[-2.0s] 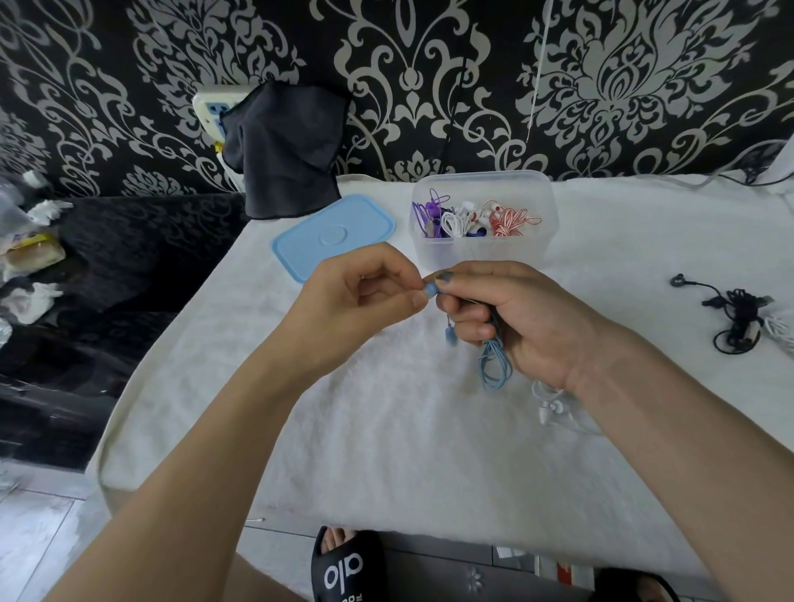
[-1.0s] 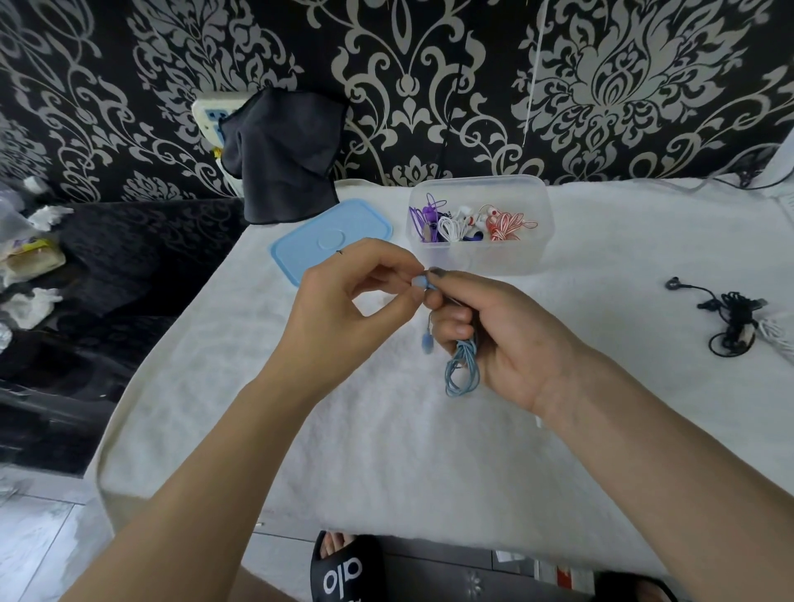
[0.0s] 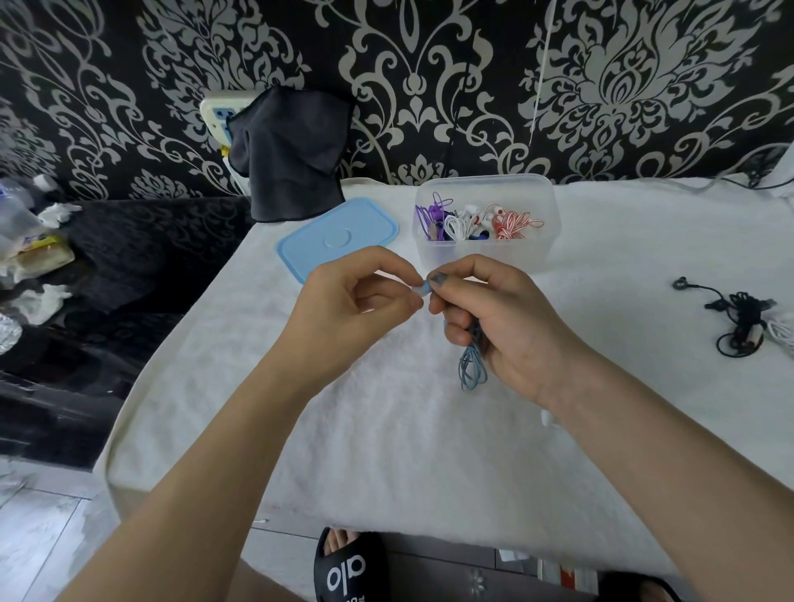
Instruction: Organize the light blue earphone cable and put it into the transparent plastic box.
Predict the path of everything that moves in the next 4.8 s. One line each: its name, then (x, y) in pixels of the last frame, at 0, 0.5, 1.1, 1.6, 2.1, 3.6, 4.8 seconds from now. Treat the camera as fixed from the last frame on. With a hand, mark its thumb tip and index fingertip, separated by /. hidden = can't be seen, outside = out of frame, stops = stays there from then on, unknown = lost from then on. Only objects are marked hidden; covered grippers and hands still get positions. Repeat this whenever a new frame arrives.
left hand: (414, 301)/(414, 289) (415, 295)/(409, 286) (417, 292)/(409, 286) (416, 288)/(412, 283) (418, 289)/(409, 284) (414, 268)/(420, 268) (411, 273)/(418, 268)
right hand: (434, 283)/(428, 290) (435, 279)/(430, 287) (429, 282)/(425, 289) (435, 275)/(431, 284) (434, 273)/(434, 282) (437, 265)/(453, 280) (435, 260)/(439, 273)

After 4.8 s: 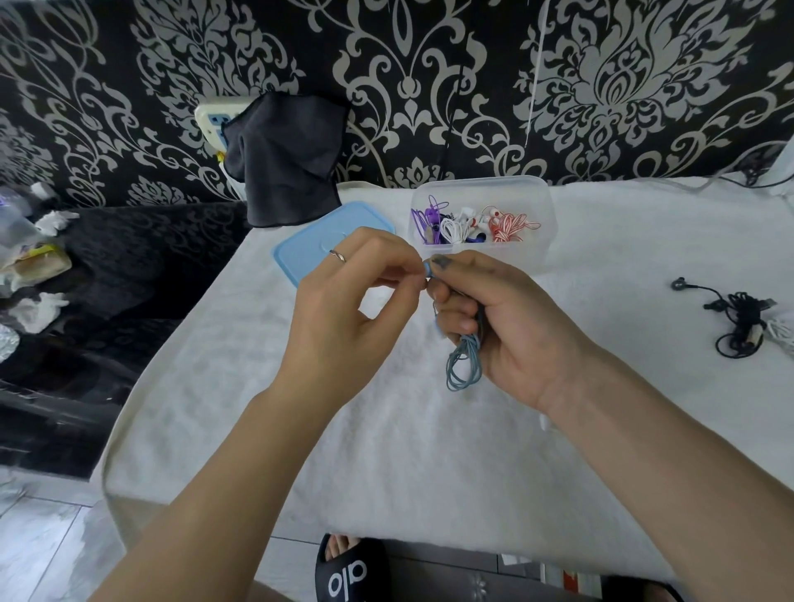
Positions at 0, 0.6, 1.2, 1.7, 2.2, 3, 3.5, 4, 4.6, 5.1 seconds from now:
light blue earphones: (465, 355) (470, 356) (479, 355) (490, 360) (487, 364) (478, 361) (480, 361) (476, 364) (480, 364) (478, 358)
left hand: (406, 278)/(412, 273) (417, 280)/(420, 278) (417, 283)/(421, 274) (424, 282)/(425, 280) (415, 280)/(428, 280) (416, 278)/(416, 280) (422, 275)/(419, 269) (419, 284)/(413, 278) (418, 291)/(411, 275) (416, 281)/(417, 277)
right hand: (430, 265)/(434, 278) (432, 266)/(448, 280) (433, 265)/(432, 277) (430, 271)/(417, 278) (433, 275)/(420, 269) (427, 275)/(421, 277) (430, 271)/(426, 272) (424, 273)/(412, 277) (422, 267)/(406, 279) (426, 283)/(419, 284)

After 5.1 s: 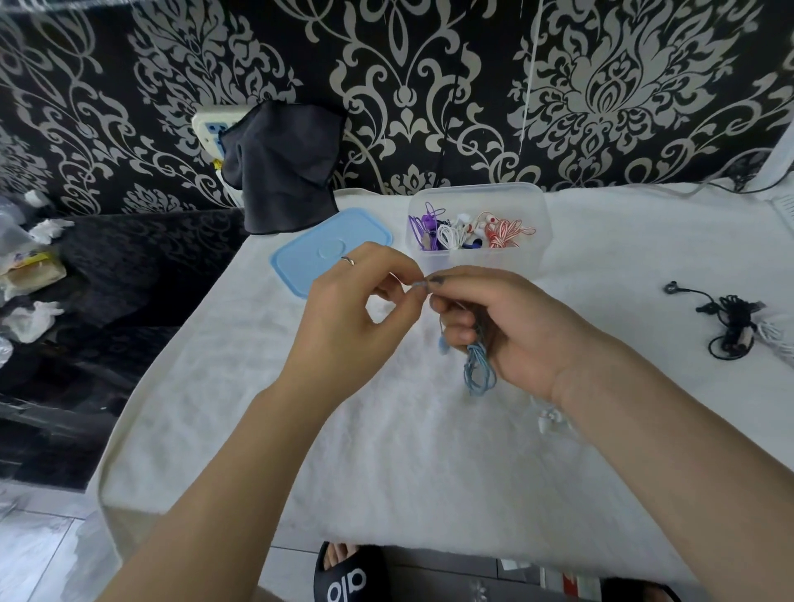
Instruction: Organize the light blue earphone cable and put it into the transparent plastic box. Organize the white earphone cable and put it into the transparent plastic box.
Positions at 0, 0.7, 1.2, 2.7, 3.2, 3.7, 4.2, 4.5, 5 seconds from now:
light blue earphones: (478, 364) (465, 232) stops
white earphones: (551, 417) (551, 417) (551, 417) (467, 313) (408, 339) (411, 340) (400, 332) (464, 378) (467, 378)
left hand: (415, 288)/(417, 284) (434, 271)/(439, 265) (537, 392)/(514, 362) (439, 326)/(458, 352) (403, 329)/(410, 340) (326, 302)/(345, 311) (371, 353)/(372, 344) (385, 340)/(385, 333) (397, 341)/(402, 327)
right hand: (426, 289)/(419, 291) (469, 195)/(448, 190) (521, 255)/(509, 256) (459, 306)/(455, 302) (443, 345)/(413, 314) (422, 327)/(420, 335) (419, 319)/(417, 330) (429, 318)/(414, 312) (423, 313)/(412, 321)

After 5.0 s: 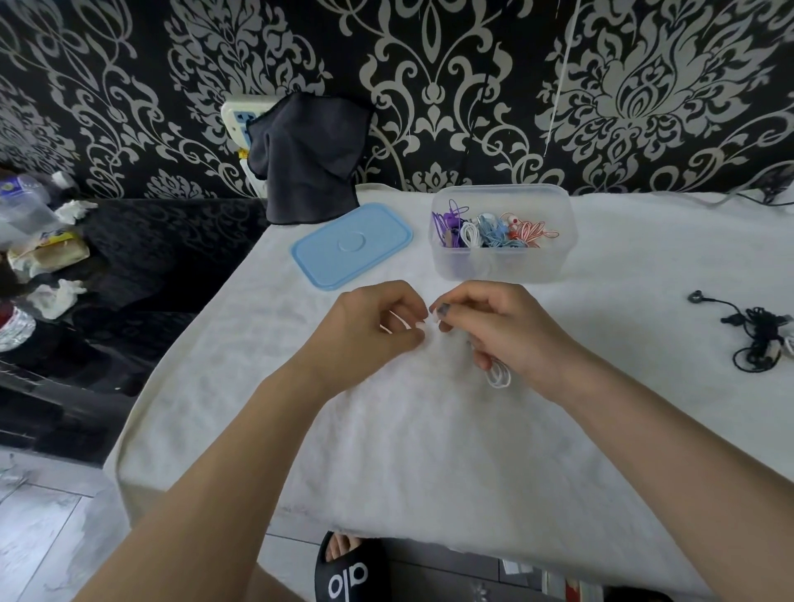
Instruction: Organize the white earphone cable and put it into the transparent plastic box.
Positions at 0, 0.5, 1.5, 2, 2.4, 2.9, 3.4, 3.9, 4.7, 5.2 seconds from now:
white earphones: (496, 370) (495, 371) (495, 369) (489, 371) (494, 379) (490, 369) (466, 381) (489, 379) (492, 371) (490, 370)
left hand: (416, 336)/(422, 321) (418, 337)/(416, 321) (421, 326)/(429, 310) (433, 320)/(434, 308) (435, 324)/(430, 302) (437, 334)/(448, 332) (414, 323)/(412, 307) (388, 305)/(389, 291) (422, 311)/(417, 302) (419, 317)/(417, 305)
right hand: (444, 308)/(433, 315) (444, 308)/(432, 321) (446, 308)/(442, 313) (447, 308)/(450, 313) (450, 305)/(449, 312) (459, 291)/(447, 283) (440, 313)/(436, 318) (442, 311)/(427, 303) (448, 299)/(438, 292) (440, 300)/(432, 294)

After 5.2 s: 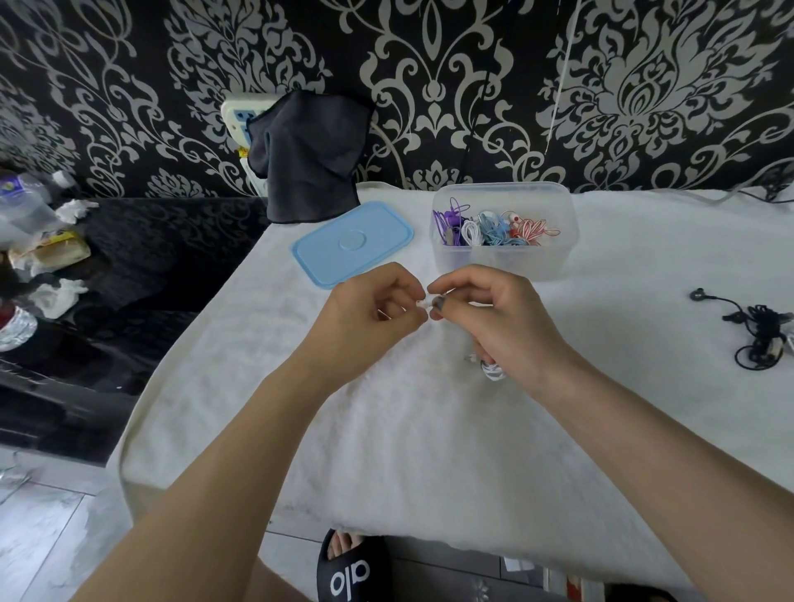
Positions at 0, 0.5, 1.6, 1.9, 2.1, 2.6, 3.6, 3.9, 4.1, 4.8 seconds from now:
white earphones: (491, 369) (494, 365) (505, 372) (503, 377) (503, 380) (493, 382) (498, 382) (500, 383) (500, 383) (499, 360)
left hand: (420, 316)/(419, 304) (410, 309)/(426, 298) (429, 309)/(429, 300) (421, 317)/(429, 307) (427, 320)/(431, 308) (418, 295)/(425, 303) (436, 298)/(435, 296) (438, 301)/(438, 297) (438, 304)/(438, 293) (437, 269)/(442, 273)
right hand: (441, 299)/(433, 293) (441, 296)/(438, 292) (450, 309)/(444, 302) (453, 311)/(441, 304) (455, 314)/(442, 307) (444, 310)/(432, 303) (454, 307)/(445, 299) (454, 305)/(451, 304) (451, 302)/(449, 301) (461, 284)/(452, 282)

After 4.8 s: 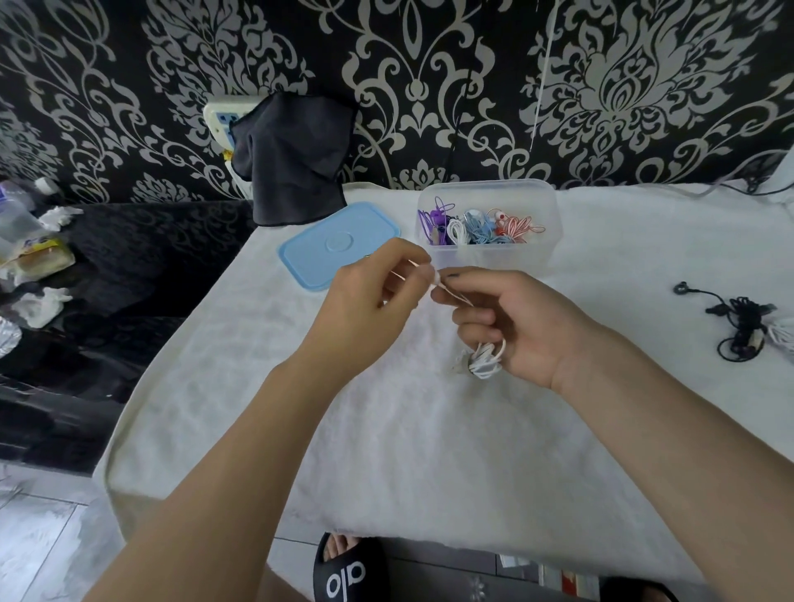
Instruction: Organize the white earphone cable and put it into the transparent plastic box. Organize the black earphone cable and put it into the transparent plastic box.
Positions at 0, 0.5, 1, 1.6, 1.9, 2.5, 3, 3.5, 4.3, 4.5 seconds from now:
white earphones: (484, 359) (501, 209) (489, 218) (496, 215) (511, 227) stops
black earphones: (742, 326) (742, 326) (742, 326) (742, 326) (742, 326) (705, 333) (679, 338) (689, 345) (482, 387) (475, 387)
white earphones: (782, 333) (782, 333) (782, 333) (782, 333) (782, 333) (782, 333) (782, 333) outside (483, 324) hidden
left hand: (420, 269)/(426, 273) (426, 199)/(440, 209) (451, 221)/(454, 207) (466, 249)/(464, 222) (513, 271)/(513, 243) (517, 333)/(513, 302) (519, 333)/(514, 302) (532, 340)/(527, 308) (419, 322)/(442, 319) (416, 319)/(440, 330)
right hand: (445, 284)/(436, 282) (490, 165)/(486, 149) (493, 186)/(487, 195) (511, 219)/(484, 200) (608, 246)/(606, 198) (660, 311)/(656, 308) (717, 314)/(747, 282) (725, 326)/(737, 327) (458, 333)/(465, 343) (456, 333)/(454, 339)

